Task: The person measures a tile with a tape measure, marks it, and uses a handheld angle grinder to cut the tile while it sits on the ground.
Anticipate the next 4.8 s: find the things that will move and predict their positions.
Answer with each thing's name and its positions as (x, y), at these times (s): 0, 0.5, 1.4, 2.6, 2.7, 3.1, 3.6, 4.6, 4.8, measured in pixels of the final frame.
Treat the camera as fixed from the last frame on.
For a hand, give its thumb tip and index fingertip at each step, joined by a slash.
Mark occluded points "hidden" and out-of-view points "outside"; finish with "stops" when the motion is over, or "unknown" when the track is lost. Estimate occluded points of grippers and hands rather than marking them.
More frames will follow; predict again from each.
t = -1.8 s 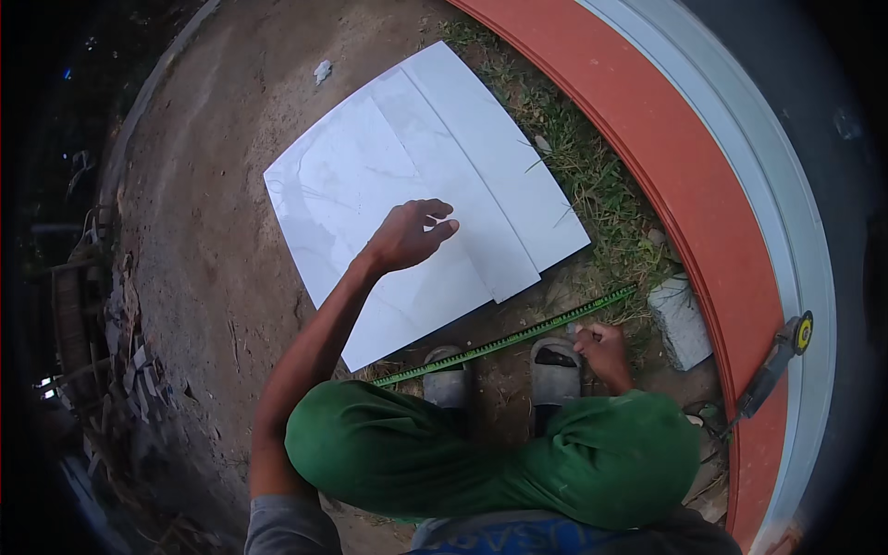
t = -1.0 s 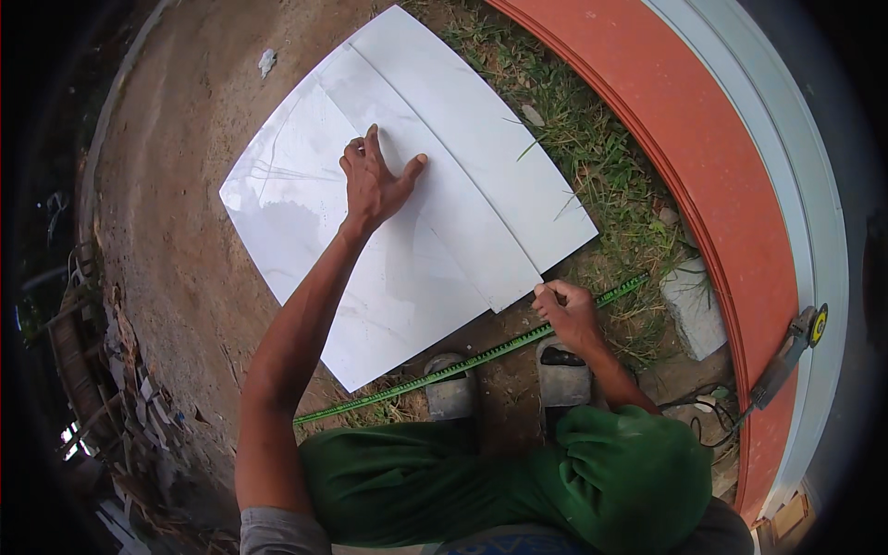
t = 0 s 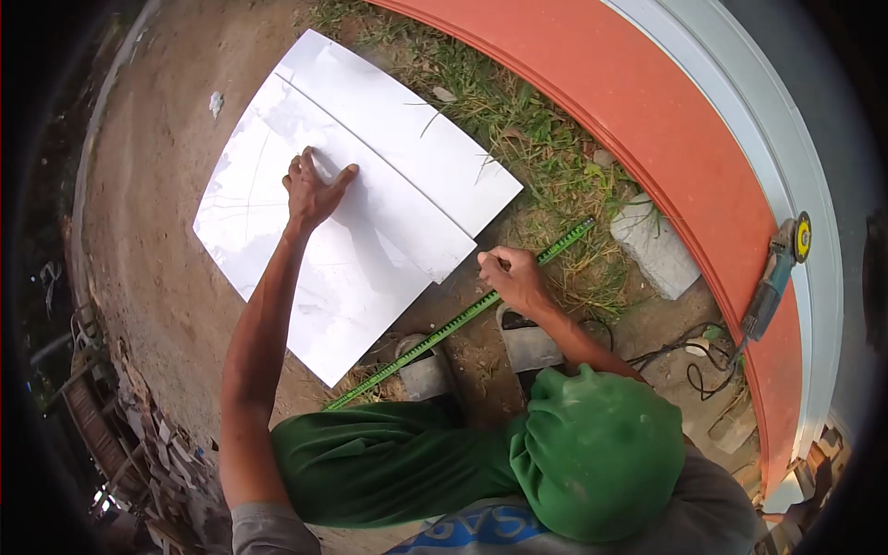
green measuring tape strip: (455, 325) (455, 325) (455, 325) (455, 325) (455, 325) (455, 325) (455, 325) (441, 322) (433, 335)
left hand: (355, 172)/(306, 150) (353, 142)/(297, 145) (351, 136)/(294, 137) (348, 132)/(293, 132) (348, 133)/(293, 131) (349, 132)/(294, 131) (325, 149)/(286, 143) (381, 388)/(387, 391) (363, 406)/(364, 418)
right hand: (482, 256)/(484, 270) (478, 253)/(480, 272) (473, 249)/(476, 267) (471, 252)/(473, 261) (472, 251)/(473, 261) (471, 250)/(474, 261) (511, 263)/(514, 272) (474, 263)/(478, 278) (463, 271)/(468, 281)

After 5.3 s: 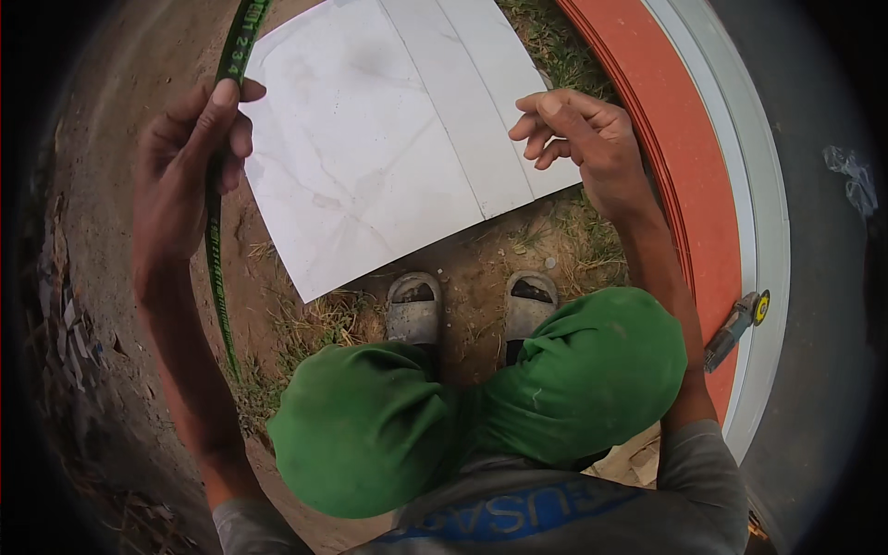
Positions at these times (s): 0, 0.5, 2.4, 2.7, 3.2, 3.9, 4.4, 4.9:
green measuring tape strip: (230, 69) outside (490, 140) (499, 127) (449, 157) (477, 123) (448, 149) (433, 155)
right hand: (552, 97)/(520, 110) outside (521, 126)/(567, 128) (516, 121)/(558, 128) (455, 154)/(482, 157) (489, 120)/(502, 123) (479, 129)/(495, 133) (471, 134)/(497, 136)

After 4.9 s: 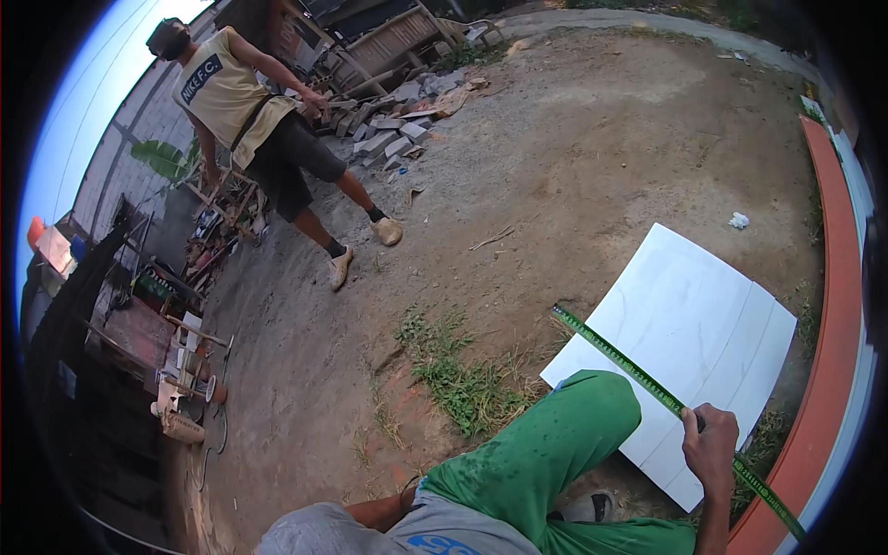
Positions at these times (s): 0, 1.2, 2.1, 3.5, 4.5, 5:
green measuring tape strip: (672, 402) (713, 429) (711, 350) (701, 467) (757, 371) (741, 405)
left hand: (469, 459)/(477, 479) (614, 333)/(626, 338) (681, 300)/(688, 306) (702, 426)/(701, 431) (740, 302)/(740, 312) (673, 329)/(659, 332)
right hand: (691, 410)/(696, 423) (657, 388)/(663, 390) (715, 376)/(715, 382) (698, 481)/(690, 493) (764, 418)/(756, 431) (759, 435)/(757, 443)

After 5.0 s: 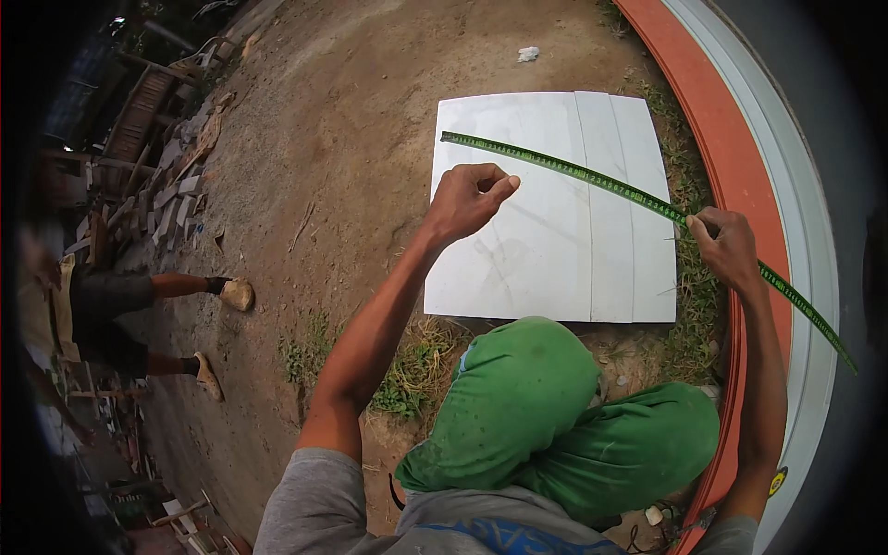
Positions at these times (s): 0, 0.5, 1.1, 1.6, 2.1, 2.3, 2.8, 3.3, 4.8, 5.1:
green measuring tape strip: (652, 204) (680, 235) (659, 176) (629, 122) (600, 101) (600, 99) (619, 102) stops
left hand: (520, 180)/(507, 194) (510, 294)/(537, 337) (509, 166)/(508, 156) (503, 106)/(498, 106) (483, 101)/(483, 100) (483, 98)/(482, 99) (483, 99)/(479, 100) (565, 144)/(557, 121) (624, 161)/(588, 126) (623, 163)/(587, 126)
right hand: (696, 220)/(698, 228) (714, 261)/(721, 255) (683, 196)/(688, 192) (655, 133)/(663, 122) (627, 99)/(639, 102) (626, 99)/(649, 109) (652, 101)/(664, 103) (648, 104)/(658, 112) stops

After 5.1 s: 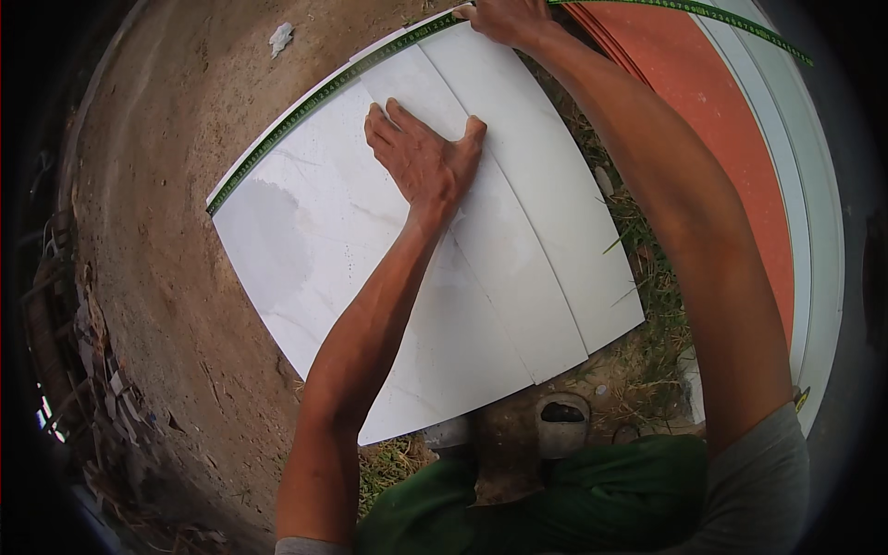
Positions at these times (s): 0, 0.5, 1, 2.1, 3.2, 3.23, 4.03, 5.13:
narrow white tile strip: (487, 211) (488, 211) (488, 215) (520, 286) stops
green measuring tape strip: (413, 36) (416, 37) (414, 39) (411, 33) (551, 369) (551, 370) (585, 335) (585, 333)
left hand: (474, 129)/(390, 105) (476, 130)/(392, 106) (474, 129)/(390, 108) (237, 168)/(235, 165) (412, 418)/(408, 411) (409, 418)/(405, 411) (400, 408)/(394, 403) (504, 351)/(485, 351)
right hand: (468, 8)/(502, 12) (469, 12)/(504, 15) (468, 10)/(501, 15) (469, 3)/(501, 6) (659, 307)/(682, 304) (656, 309)/(680, 306) (634, 314)/(659, 306) (628, 314)/(650, 308)

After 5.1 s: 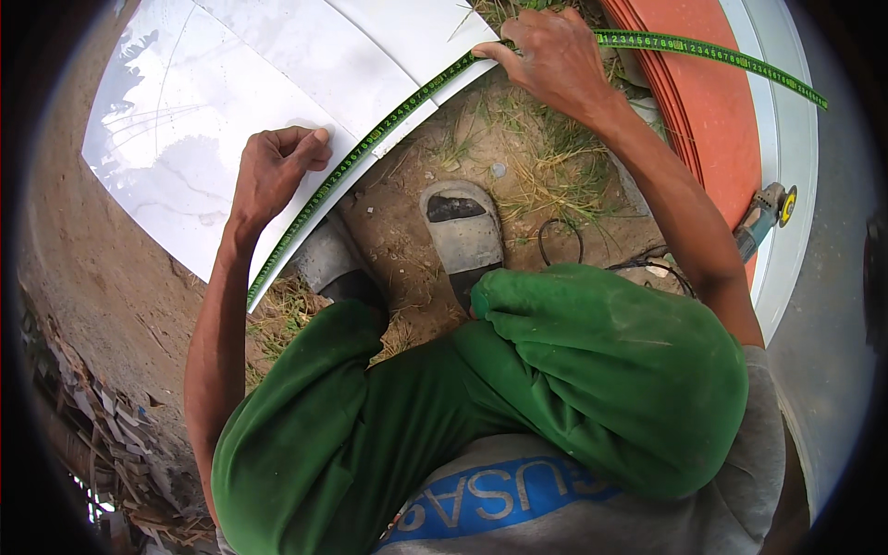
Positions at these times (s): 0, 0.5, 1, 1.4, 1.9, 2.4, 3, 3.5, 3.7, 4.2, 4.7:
narrow white tile strip: (308, 46) (308, 46) (308, 46) (308, 46) (308, 46) (308, 46) (393, 82) (394, 82) (396, 82) (364, 73) (330, 65)
left hand: (327, 130)/(323, 148) (353, 129)/(347, 146) (352, 129)/(348, 146) (352, 129)/(348, 146) (352, 125)/(348, 146) (367, 82)/(374, 54) (374, 84)/(398, 61) stops

